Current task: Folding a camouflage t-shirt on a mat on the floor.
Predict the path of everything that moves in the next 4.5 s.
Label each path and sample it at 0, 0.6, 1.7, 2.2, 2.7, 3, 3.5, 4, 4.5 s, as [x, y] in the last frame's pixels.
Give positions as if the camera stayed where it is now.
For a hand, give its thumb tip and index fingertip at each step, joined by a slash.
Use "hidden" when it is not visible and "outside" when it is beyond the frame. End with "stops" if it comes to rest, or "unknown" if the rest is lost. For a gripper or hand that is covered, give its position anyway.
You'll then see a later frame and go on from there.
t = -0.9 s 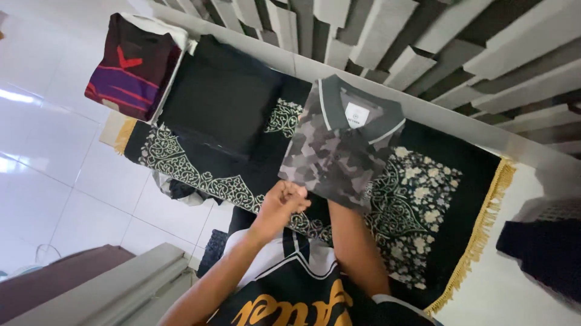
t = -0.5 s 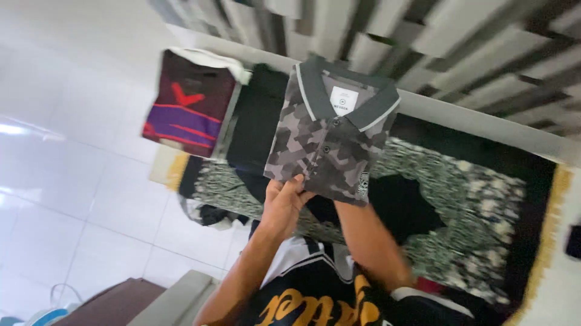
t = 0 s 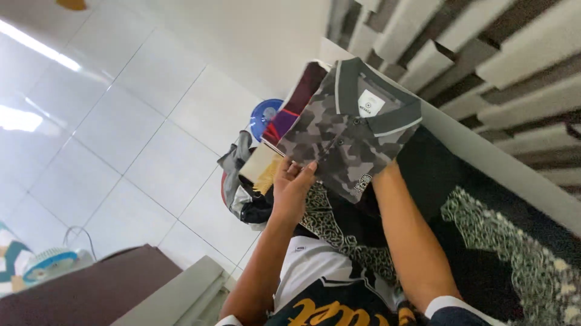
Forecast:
folded camouflage polo shirt: [350, 132] [309, 118] stops
left hand: [311, 165]/[302, 153] [277, 148]/[262, 143] [276, 148]/[274, 149] [276, 148]/[266, 149] [300, 145]/[283, 119] [295, 148]/[273, 120] [288, 145]/[275, 120] [298, 146]/[291, 123] [300, 145]/[290, 118]
right hand: [400, 115]/[370, 104] [370, 72]/[345, 72] [333, 93]/[326, 63] [328, 90]/[330, 70] [291, 124]/[281, 109] [294, 126]/[282, 110] [325, 150]/[335, 130] [319, 180]/[332, 175] [325, 187]/[337, 187]

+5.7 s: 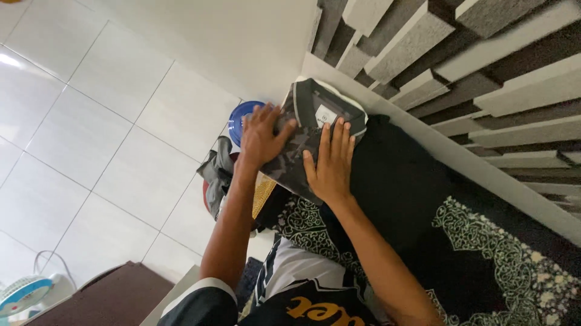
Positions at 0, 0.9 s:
left hand: [293, 124]/[277, 106] [310, 194]/[279, 164]
right hand: [307, 152]/[329, 125] [278, 153]/[272, 136]

